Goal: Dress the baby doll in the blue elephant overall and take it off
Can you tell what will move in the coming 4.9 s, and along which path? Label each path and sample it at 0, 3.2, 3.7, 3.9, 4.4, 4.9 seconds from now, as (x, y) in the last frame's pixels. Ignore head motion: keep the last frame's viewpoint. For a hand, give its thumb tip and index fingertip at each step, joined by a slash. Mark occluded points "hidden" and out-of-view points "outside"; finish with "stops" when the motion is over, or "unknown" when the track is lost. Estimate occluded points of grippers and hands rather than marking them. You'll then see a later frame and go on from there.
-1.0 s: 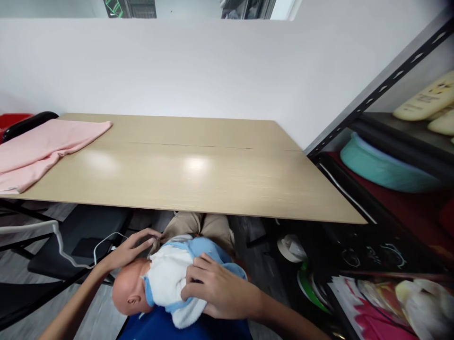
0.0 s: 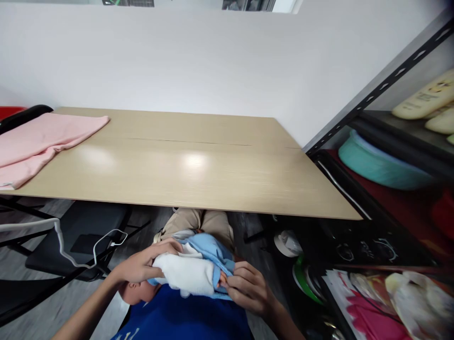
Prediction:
blue elephant overall: (211, 261) (217, 268) (218, 266) (217, 265) (233, 262) hidden
left hand: (168, 279)/(177, 265) (175, 233)/(166, 240) (179, 232)/(170, 239) stops
right hand: (225, 284)/(226, 300) (206, 230)/(211, 235) (229, 263)/(234, 269) (226, 256)/(228, 259) (254, 250)/(254, 252) unknown

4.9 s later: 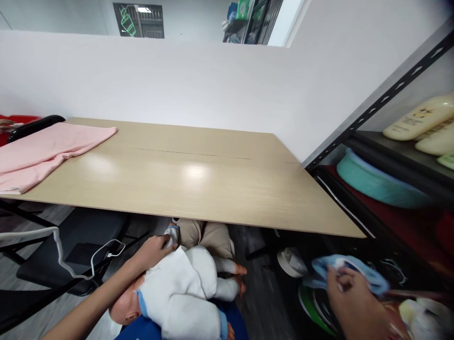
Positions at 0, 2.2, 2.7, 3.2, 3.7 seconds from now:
baby doll in white clothes: (179, 286) (210, 220) (206, 197) (202, 189) (200, 182)
left hand: (176, 243)/(170, 249) (188, 163)/(214, 154) (198, 139)/(213, 152) (197, 140)/(209, 154) (195, 138)/(205, 146)

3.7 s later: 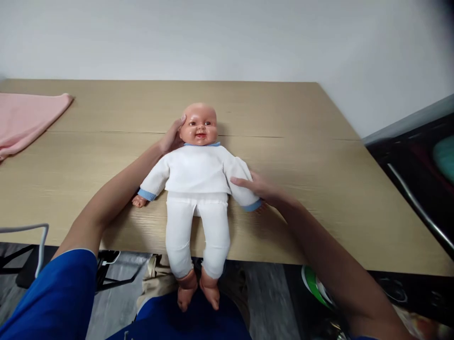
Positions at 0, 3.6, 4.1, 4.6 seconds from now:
baby doll in white clothes: (198, 186) (202, 163) stops
right hand: (227, 179)/(225, 173) (234, 169)/(244, 169) (234, 170)/(243, 166) (235, 170)/(245, 163)

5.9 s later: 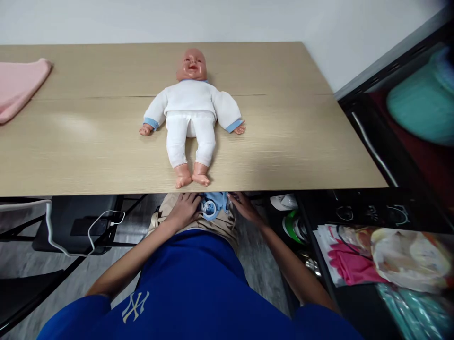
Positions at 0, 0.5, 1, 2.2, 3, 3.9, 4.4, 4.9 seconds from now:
blue elephant overall: (214, 204) (209, 208) (209, 230) (183, 222) (193, 249) (183, 237) (193, 230) (198, 206)
left hand: (200, 210)/(202, 200) (182, 218)/(181, 216) (224, 212)/(219, 205) (157, 206)/(162, 189) (183, 250)/(186, 224) (168, 238)/(179, 222) (168, 254)/(182, 222) (191, 227)/(188, 202)
right hand: (226, 193)/(227, 192) (230, 194)/(231, 198) (211, 215)/(212, 207) (211, 220)/(208, 224) (195, 258)/(197, 236) (187, 236)/(178, 220) (200, 222)/(187, 206) (198, 208)/(199, 191)

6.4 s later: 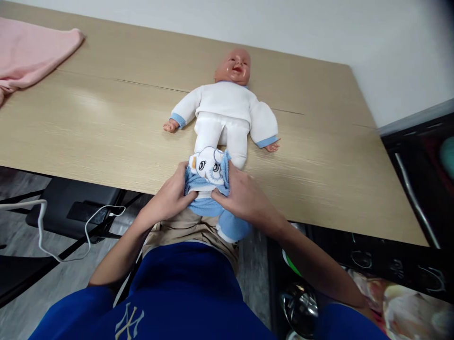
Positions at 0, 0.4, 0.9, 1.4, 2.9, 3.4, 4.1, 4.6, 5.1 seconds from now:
blue elephant overall: (213, 187) (213, 186) (214, 180) (222, 171) (236, 182) (242, 183) (246, 173) (243, 175) (253, 174)
left hand: (194, 191)/(197, 166) (195, 189)/(196, 160) (194, 176)/(198, 160) (197, 164)/(190, 156) (225, 173)/(233, 164) (222, 181)/(224, 175) (227, 167)/(238, 171) (222, 180)/(234, 172) (240, 202)/(236, 191)
right hand: (214, 187)/(213, 170) (217, 187)/(218, 171) (214, 179)/(214, 166) (219, 174)/(225, 163) (258, 176)/(231, 170) (262, 170)/(241, 177) (269, 185)/(233, 188) (244, 215)/(236, 191) (239, 190)/(245, 165)

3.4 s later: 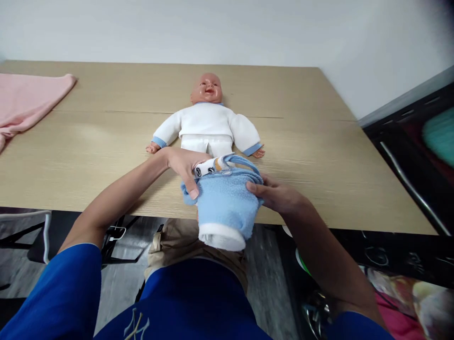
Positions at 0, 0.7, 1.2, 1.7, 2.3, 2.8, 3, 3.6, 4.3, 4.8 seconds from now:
blue elephant overall: (224, 198) (225, 189) (225, 190) (234, 187) (231, 194) (231, 196) (231, 197) (227, 193) (227, 180) (220, 182)
left hand: (201, 201)/(209, 191) (204, 187)/(223, 185) (204, 198)/(219, 186) (223, 218)/(221, 206) (222, 193)/(225, 182) (217, 199)/(229, 172) (217, 200)/(232, 173) (220, 194)/(239, 168) (230, 194)/(232, 182) (208, 185)/(198, 173)
right hand: (239, 184)/(226, 191) (244, 200)/(216, 204) (229, 230)/(221, 206) (223, 204)/(228, 179) (236, 198)/(235, 192) (237, 200)/(236, 187) (238, 202)/(238, 188) (235, 199)/(241, 186) (242, 192)/(238, 175) (240, 163)/(237, 167)

